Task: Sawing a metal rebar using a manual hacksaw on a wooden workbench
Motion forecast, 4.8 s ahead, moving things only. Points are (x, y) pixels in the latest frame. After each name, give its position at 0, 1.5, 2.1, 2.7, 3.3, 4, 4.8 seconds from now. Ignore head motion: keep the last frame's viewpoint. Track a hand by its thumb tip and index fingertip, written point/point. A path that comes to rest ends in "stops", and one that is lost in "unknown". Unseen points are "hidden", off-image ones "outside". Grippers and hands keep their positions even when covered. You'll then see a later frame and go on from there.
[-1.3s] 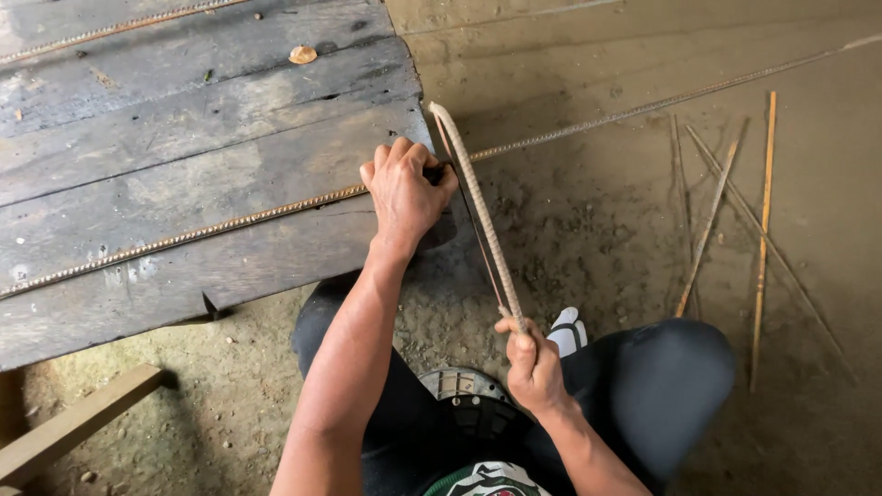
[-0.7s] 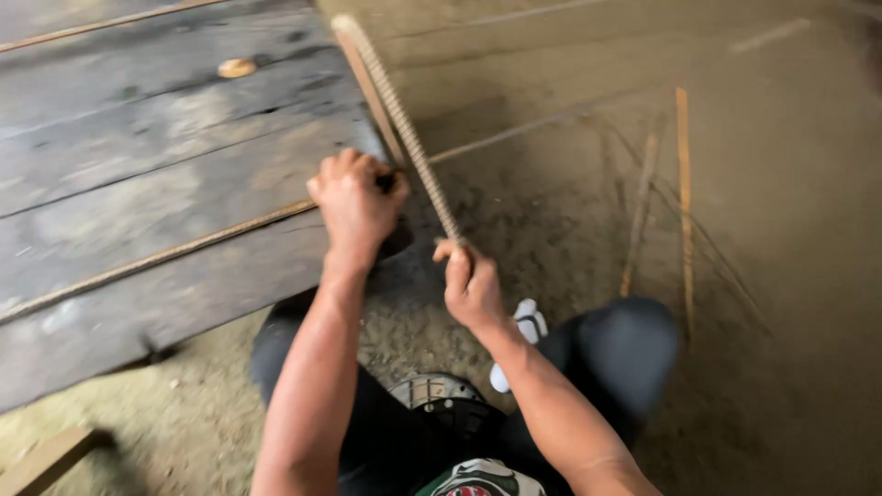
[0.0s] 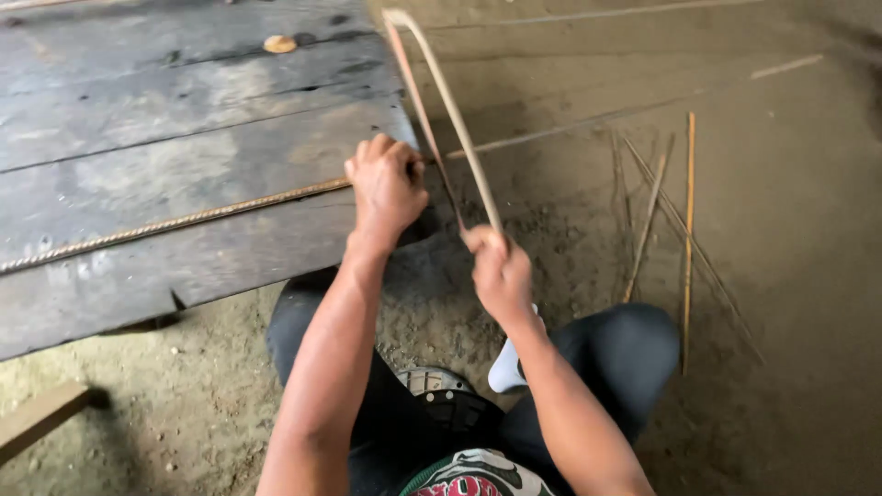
hacksaw with bent rebar frame: (448, 131) (457, 133) (446, 129) (436, 78) (428, 69) (422, 73) (463, 184)
left hand: (418, 170)/(413, 167) (430, 136)/(434, 156) (420, 167)/(411, 166) stops
right hand: (496, 241)/(471, 246) (508, 219)/(482, 236) (493, 218)/(465, 234) (479, 190)/(453, 209) (465, 167)/(446, 185) (473, 178)/(446, 179) (497, 301)/(501, 304)

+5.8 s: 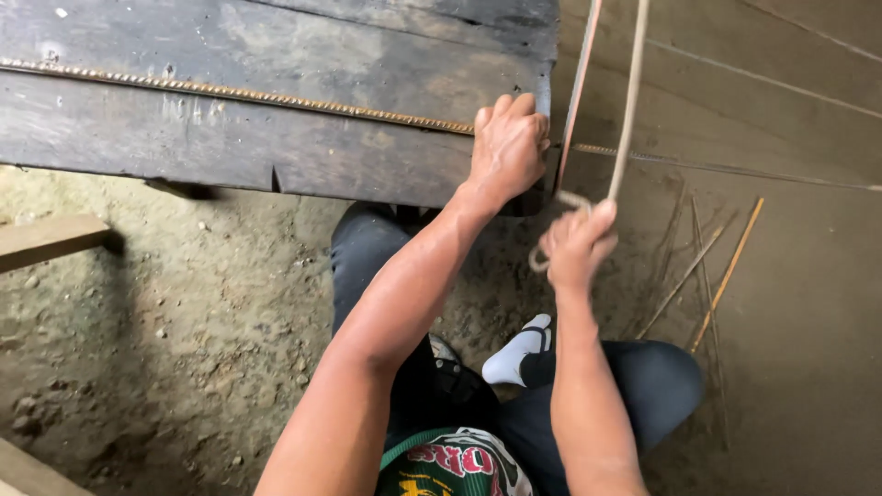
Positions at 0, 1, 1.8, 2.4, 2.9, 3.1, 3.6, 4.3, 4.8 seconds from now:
hacksaw with bent rebar frame: (604, 96) (571, 232) (581, 156) (578, 162) (594, 137) (593, 153) (597, 172) (571, 168) (600, 161)
dark wooden plank workbench: (289, 62) (289, 62) (289, 62) (289, 62) (289, 62) (289, 62) (282, 103) (265, 99) (308, 147)
left hand: (547, 149)/(539, 144) (541, 152)/(531, 152) (537, 155)/(527, 155) (540, 155)/(529, 155) (477, 213)/(479, 226) (392, 225)/(414, 222) (304, 208)/(329, 190) (285, 219)/(312, 208) (186, 293)/(217, 273)
right hand: (610, 218)/(574, 250) (570, 339)/(545, 370) (575, 286)/(557, 313) (579, 289)/(560, 316) (595, 190)/(569, 219) (594, 196)/(572, 220) (606, 198)/(585, 218) (575, 224)/(542, 260) (612, 225)/(584, 268)

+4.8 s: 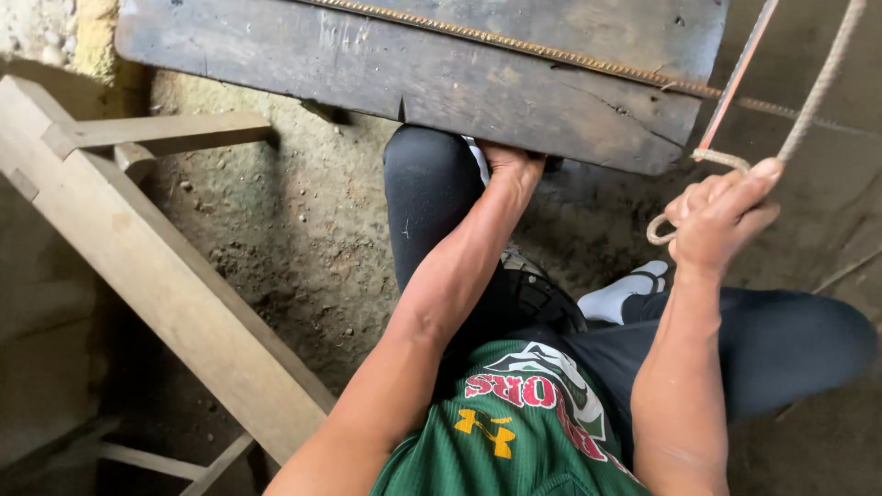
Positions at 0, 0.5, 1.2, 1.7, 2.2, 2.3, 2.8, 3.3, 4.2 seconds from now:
hacksaw with bent rebar frame: (779, 76) (777, 83) (786, 105) (765, 107) (748, 61) (748, 76) (799, 23) (799, 8) (760, 62)
dark wooden plank workbench: (434, 41) (421, 21) outside outside stops
round black plastic stool: (531, 289) (531, 289) (531, 289) (533, 277) (527, 265) (530, 269) (570, 302) stops
left hand: (319, 173)/(344, 160) (362, 149)/(389, 140) (506, 128)/(531, 132) (578, 311)/(561, 300) (611, 297)/(600, 295) (611, 285)/(602, 287) (606, 280)/(580, 282) (718, 79)/(689, 17) (660, 70)/(682, 15)
right hand: (766, 161)/(712, 208) (763, 159)/(705, 200) (774, 174)/(712, 217) (755, 163)/(706, 203) (724, 182)/(718, 207) (727, 188)/(713, 213) (728, 174)/(698, 212) (715, 177)/(674, 205) (703, 184)/(669, 183)

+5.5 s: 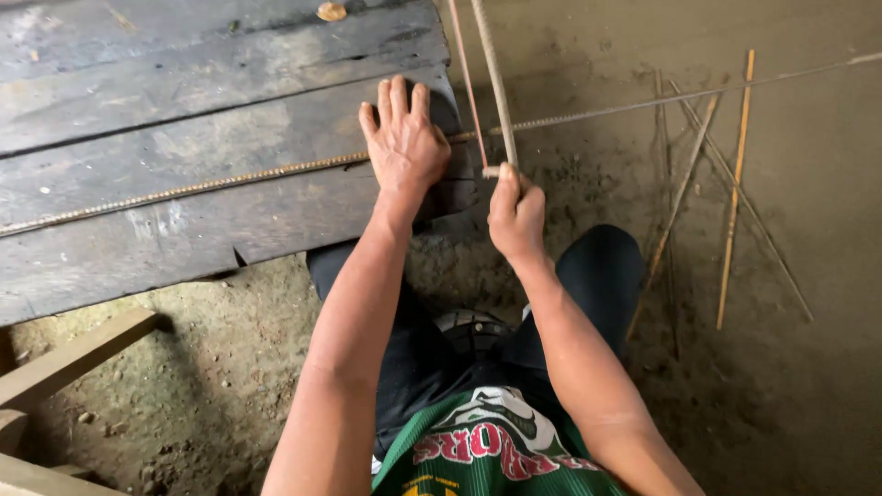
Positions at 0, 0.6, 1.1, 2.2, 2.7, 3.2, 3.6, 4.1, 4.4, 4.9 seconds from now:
hacksaw with bent rebar frame: (485, 76) (482, 59) (489, 71) (517, 185) (521, 192) (497, 120) (479, 33) (512, 152) (484, 40) (487, 53)
left hand: (428, 126)/(421, 94) (432, 132)/(423, 92) (435, 132)/(425, 92) (432, 127)/(423, 94) (425, 122)/(419, 90) (427, 123)/(419, 94) (430, 130)/(423, 91) (432, 129)/(420, 89) (438, 128)/(421, 94) (461, 139)/(426, 110)
right hand: (508, 182)/(504, 212) (509, 171)/(500, 211) (514, 196)/(503, 228) (542, 292)/(539, 302) (555, 309)/(557, 318) (537, 248)/(535, 242) (499, 157)/(488, 191) (541, 256)/(525, 280) (519, 158)/(502, 207) (535, 171)/(512, 211)

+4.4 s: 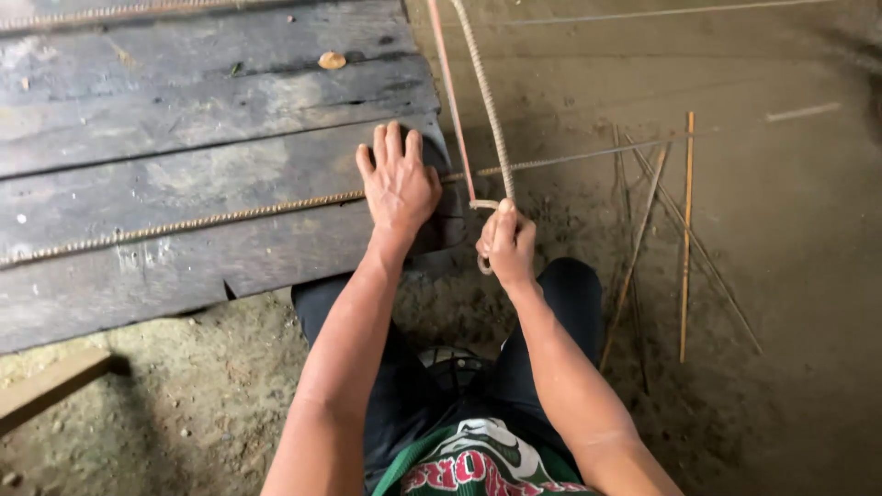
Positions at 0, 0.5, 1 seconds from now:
hacksaw with bent rebar frame: (475, 99) (478, 110) (510, 233)
left hand: (430, 172)/(415, 142) (450, 183)/(418, 156) (435, 171)/(412, 121)
right hand: (505, 202)/(489, 246) (520, 214)/(497, 250) (546, 345)/(536, 351)

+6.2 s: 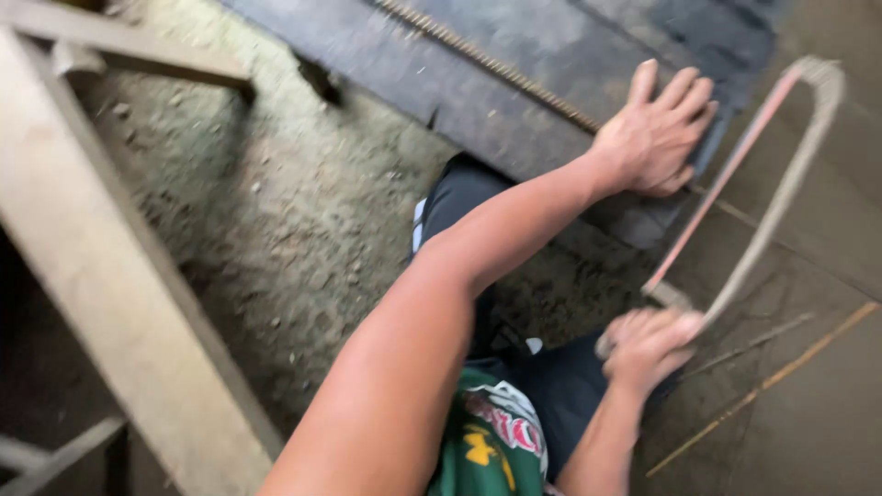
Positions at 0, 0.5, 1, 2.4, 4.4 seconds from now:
hacksaw with bent rebar frame: (751, 193) (755, 147) (735, 189) (749, 238) (748, 170)
left hand: (693, 167)/(713, 96) (675, 176)/(711, 109) (676, 176)/(720, 118) (667, 185)/(707, 129) (679, 194)/(717, 138)
right hand: (691, 349)/(690, 317) (680, 266)/(671, 270) (667, 306)/(643, 321) (724, 264)/(693, 277) (679, 265)/(671, 232)

